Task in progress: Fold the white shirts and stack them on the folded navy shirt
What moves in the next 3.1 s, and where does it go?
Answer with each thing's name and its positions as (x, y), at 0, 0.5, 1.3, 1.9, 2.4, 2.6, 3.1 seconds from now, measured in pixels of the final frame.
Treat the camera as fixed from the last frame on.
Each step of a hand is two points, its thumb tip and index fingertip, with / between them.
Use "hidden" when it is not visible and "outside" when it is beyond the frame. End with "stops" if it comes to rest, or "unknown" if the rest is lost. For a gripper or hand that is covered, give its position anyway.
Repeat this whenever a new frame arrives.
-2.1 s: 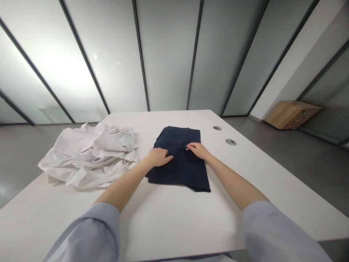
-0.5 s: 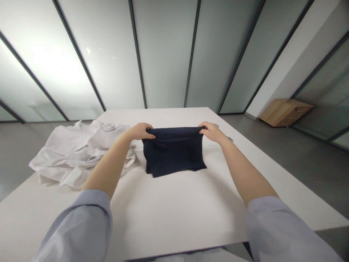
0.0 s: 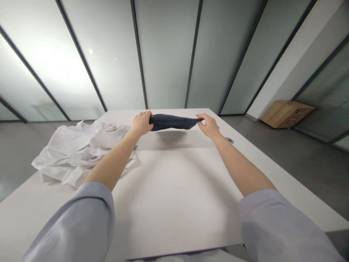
navy shirt: (174, 122) (173, 143) (171, 146) (170, 147) (172, 147) (182, 144) (232, 137)
left hand: (152, 126)/(153, 119) (151, 155)/(155, 147) (152, 144)/(152, 144) (158, 151)/(157, 144) (151, 147)/(150, 138) (150, 148)/(149, 139) (150, 148)/(149, 142)
right hand: (198, 124)/(195, 121) (195, 154)/(189, 149) (193, 145)/(192, 149) (183, 152)/(182, 146) (169, 164)/(167, 152) (181, 155)/(179, 147) (227, 143)/(227, 139)

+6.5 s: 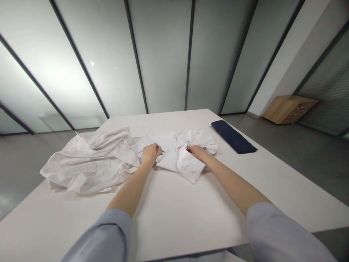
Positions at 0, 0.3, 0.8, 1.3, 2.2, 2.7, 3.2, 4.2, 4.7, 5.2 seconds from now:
white shirt: (174, 151) (176, 152) (179, 148) (179, 160) (189, 178) (189, 177) (186, 173) (185, 170) (185, 169) (184, 167)
left hand: (159, 148)/(157, 148) (169, 158)/(164, 147) (162, 151)/(159, 146) (168, 149)/(162, 149) (161, 148)/(160, 142) (173, 152)/(170, 157) (162, 148)/(161, 151) (164, 148)/(161, 141) unknown
right hand: (185, 152)/(184, 153) (184, 152)/(181, 148) (196, 146)/(199, 146) (175, 170)/(175, 172) (189, 145)/(187, 140) (179, 143)/(178, 141) (184, 152)/(181, 147) (172, 132)/(167, 138) (177, 147)/(177, 151) (193, 143)/(193, 145)

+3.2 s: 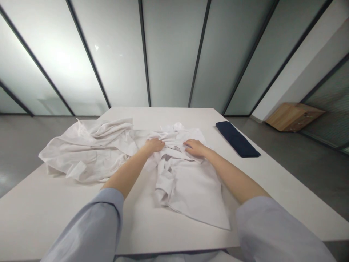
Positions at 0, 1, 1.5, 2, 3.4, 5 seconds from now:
white shirt: (185, 171) (186, 168) (185, 167) (185, 165) (180, 147) (183, 144)
left hand: (163, 144)/(162, 146) (166, 143)/(164, 136) unknown
right hand: (186, 150)/(183, 144) (176, 128)/(171, 134) (179, 144)/(179, 148) (197, 141)/(195, 144) (185, 152)/(183, 149) (188, 151)/(188, 144)

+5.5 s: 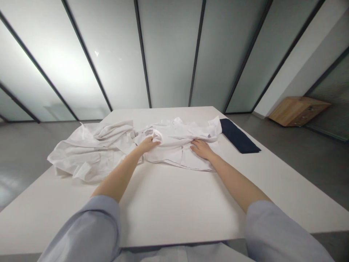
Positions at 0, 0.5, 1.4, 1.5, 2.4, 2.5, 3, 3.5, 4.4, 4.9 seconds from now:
white shirt: (179, 143) (181, 150) (186, 163) (186, 162) (184, 164) (182, 163) (182, 161) stops
right hand: (191, 147)/(190, 142) (192, 147)/(191, 147) (206, 137)/(205, 137) (213, 132)/(216, 129) (178, 157)/(174, 157) (180, 154)/(178, 152) (200, 139)/(202, 137) (201, 136)/(202, 131) (180, 131)/(177, 130) (198, 130)/(194, 128)

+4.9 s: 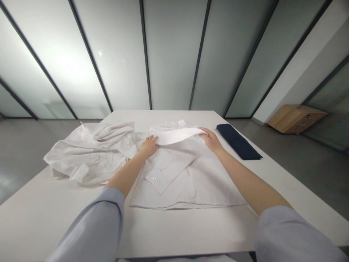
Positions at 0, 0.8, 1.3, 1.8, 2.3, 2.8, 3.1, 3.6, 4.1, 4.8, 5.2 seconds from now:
white shirt: (182, 164) (185, 163) (183, 166) (180, 189) (180, 193) (179, 192) (179, 191) (180, 196) (180, 172) (178, 150) (178, 147)
left hand: (157, 146)/(158, 138) (159, 143)/(161, 134) (168, 153)/(166, 146) (162, 145)/(162, 143) (164, 154)/(162, 148) (159, 142)/(158, 141) (159, 139)/(160, 137) (170, 154)/(167, 149) (171, 148)/(168, 144) (171, 148)/(168, 145) (177, 165)/(168, 157)
right hand: (200, 135)/(196, 133) (218, 160)/(216, 160) (194, 160)/(195, 153) (190, 147)/(188, 146) (186, 155)/(187, 148) (186, 141)/(185, 141) (189, 137)/(187, 136) (184, 150)/(182, 147) (175, 154)/(178, 145) (181, 154)/(182, 148) (183, 151)/(184, 146)

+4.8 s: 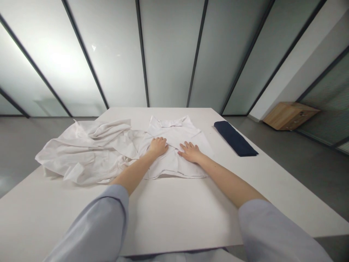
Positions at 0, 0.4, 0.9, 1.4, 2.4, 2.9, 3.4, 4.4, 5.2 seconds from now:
white shirt: (176, 148) (175, 145) (177, 143) (176, 140) (181, 149) (179, 144) (181, 141) (181, 142) (172, 148)
left hand: (168, 145)/(165, 142) (174, 162)/(166, 155) (161, 166)/(167, 160) (142, 157)/(148, 154) (162, 141)/(158, 136) (159, 146)/(155, 138) (146, 142)/(147, 138) (145, 141)/(146, 138) (189, 170)/(188, 168)
right hand: (178, 151)/(180, 145) (180, 149)/(181, 143) (185, 167)/(180, 158) (215, 157)/(205, 152) (196, 136)/(197, 130) (186, 146)/(189, 140) (191, 142)/(192, 140) (195, 141)/(195, 140) (189, 144)/(187, 145)

